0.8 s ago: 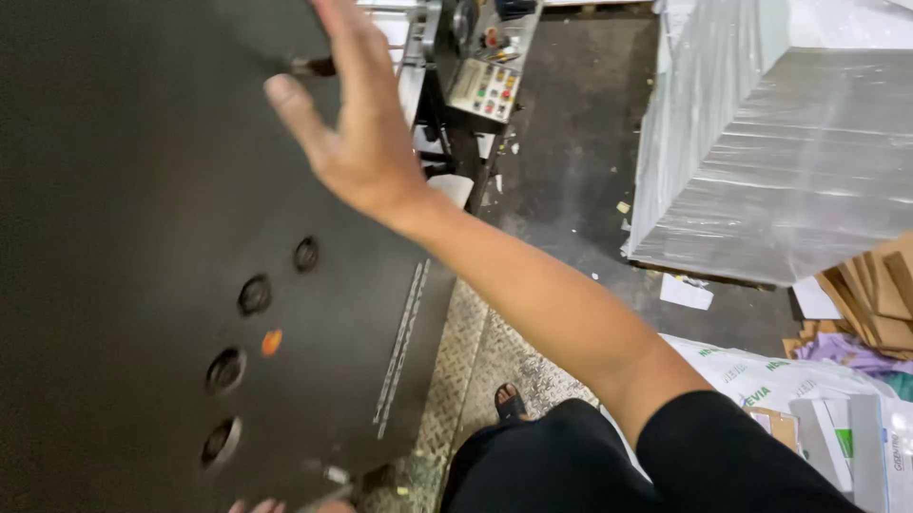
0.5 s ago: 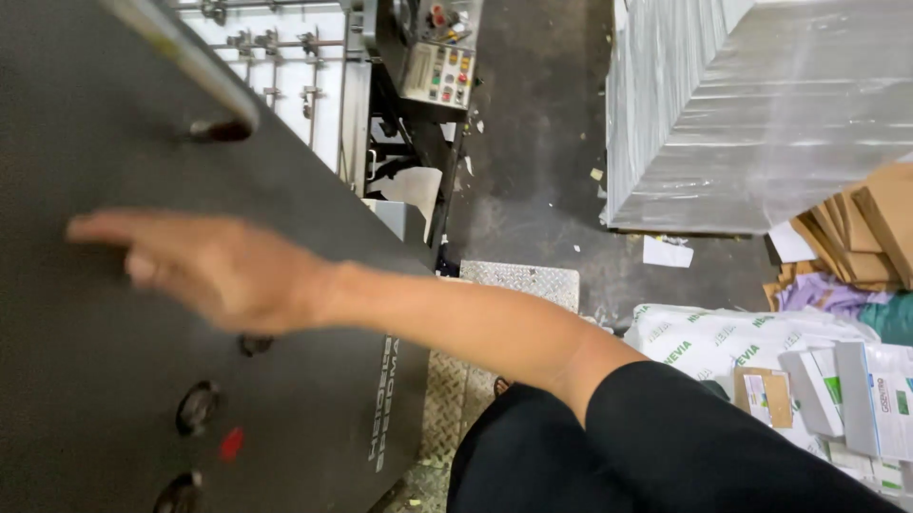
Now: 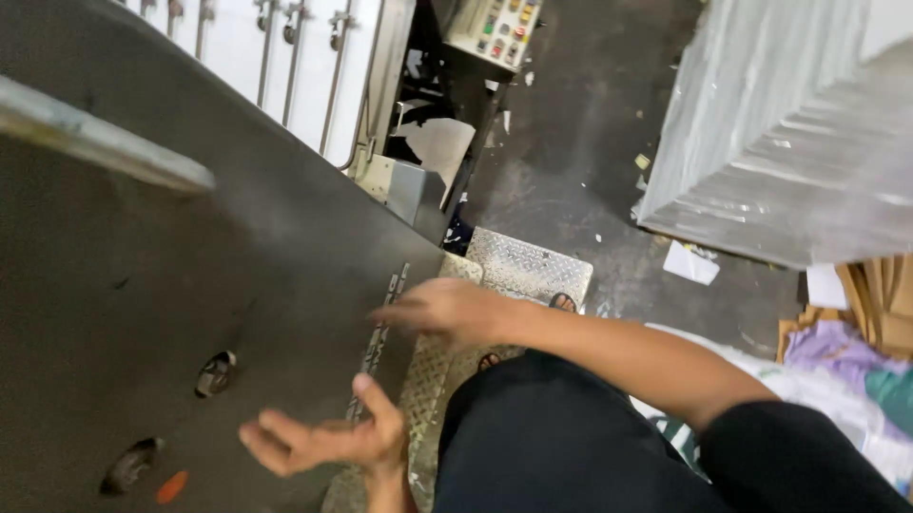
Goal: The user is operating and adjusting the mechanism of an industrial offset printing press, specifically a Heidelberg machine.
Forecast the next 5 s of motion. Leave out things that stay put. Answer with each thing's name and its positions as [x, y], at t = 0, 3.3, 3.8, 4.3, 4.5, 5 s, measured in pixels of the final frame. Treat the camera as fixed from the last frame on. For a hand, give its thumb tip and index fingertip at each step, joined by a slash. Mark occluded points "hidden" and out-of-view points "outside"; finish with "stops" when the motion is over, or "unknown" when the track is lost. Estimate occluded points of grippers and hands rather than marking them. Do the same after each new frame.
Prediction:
black cloth rag: hidden [389, 186] [389, 185] [398, 176] [406, 173] [461, 175]
left hand: [354, 365]/[271, 393] [455, 165]/[444, 168] [429, 174]/[421, 181] [400, 186]/[395, 195] [408, 185]/[407, 182] [447, 183]/[457, 175]

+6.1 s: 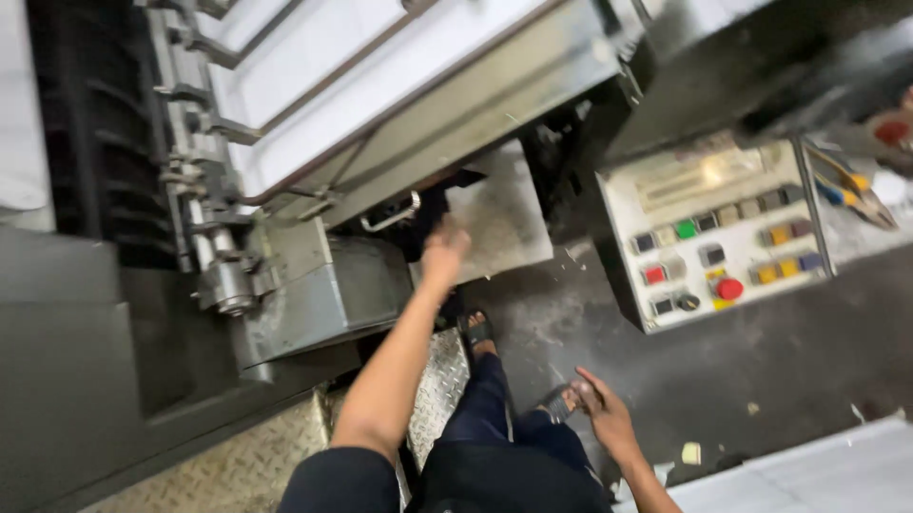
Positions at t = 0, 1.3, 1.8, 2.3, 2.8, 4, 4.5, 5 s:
left hand: [459, 236]/[455, 220] [398, 250]/[394, 225] [397, 260]/[369, 260] [388, 249]/[377, 241] [387, 276]/[381, 263] [438, 274]/[434, 259] [420, 291]/[417, 276] [432, 287]/[434, 270]
right hand: [583, 382]/[576, 366] outside/[646, 27] outside/[622, 26] outside/[615, 27] [615, 7]/[607, 40] unknown

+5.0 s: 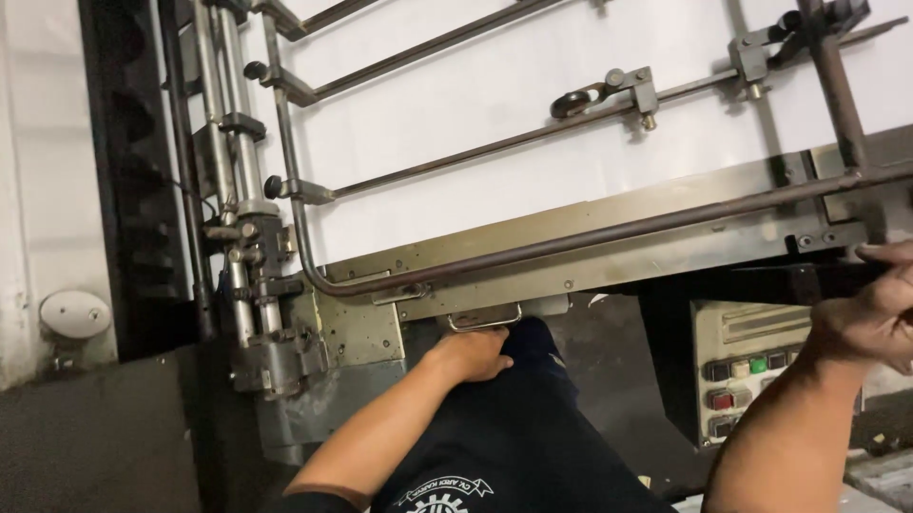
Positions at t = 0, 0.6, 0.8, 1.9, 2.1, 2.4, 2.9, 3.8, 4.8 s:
left hand: [509, 365]/[501, 338] [498, 356]/[504, 342] [485, 356]/[501, 343] [507, 371]/[499, 341] [506, 370]/[497, 342] [484, 358]/[498, 343] [504, 371]/[496, 338] [503, 358]/[492, 334] [471, 352]/[464, 323]
right hand: [902, 275]/[861, 262] [903, 243]/[859, 237] [897, 225]/[848, 236] outside/[870, 260] outside/[867, 257] outside/[860, 254] outside/[864, 252] [903, 262]/[854, 256] outside

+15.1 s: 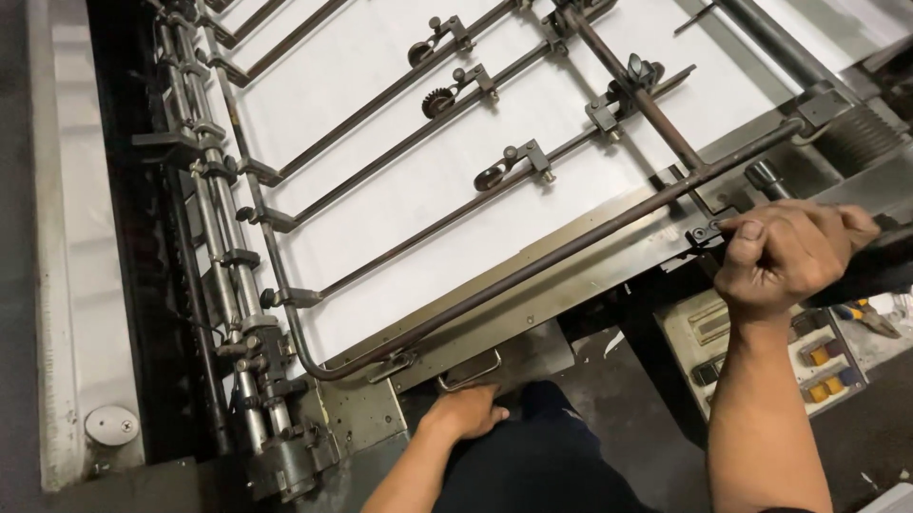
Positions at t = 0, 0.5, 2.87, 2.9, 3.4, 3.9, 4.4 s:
right hand: [748, 226]/[736, 240] [759, 235]/[741, 235] [598, 242]/[593, 247] [601, 248]/[595, 252] [638, 284]/[631, 286] unknown

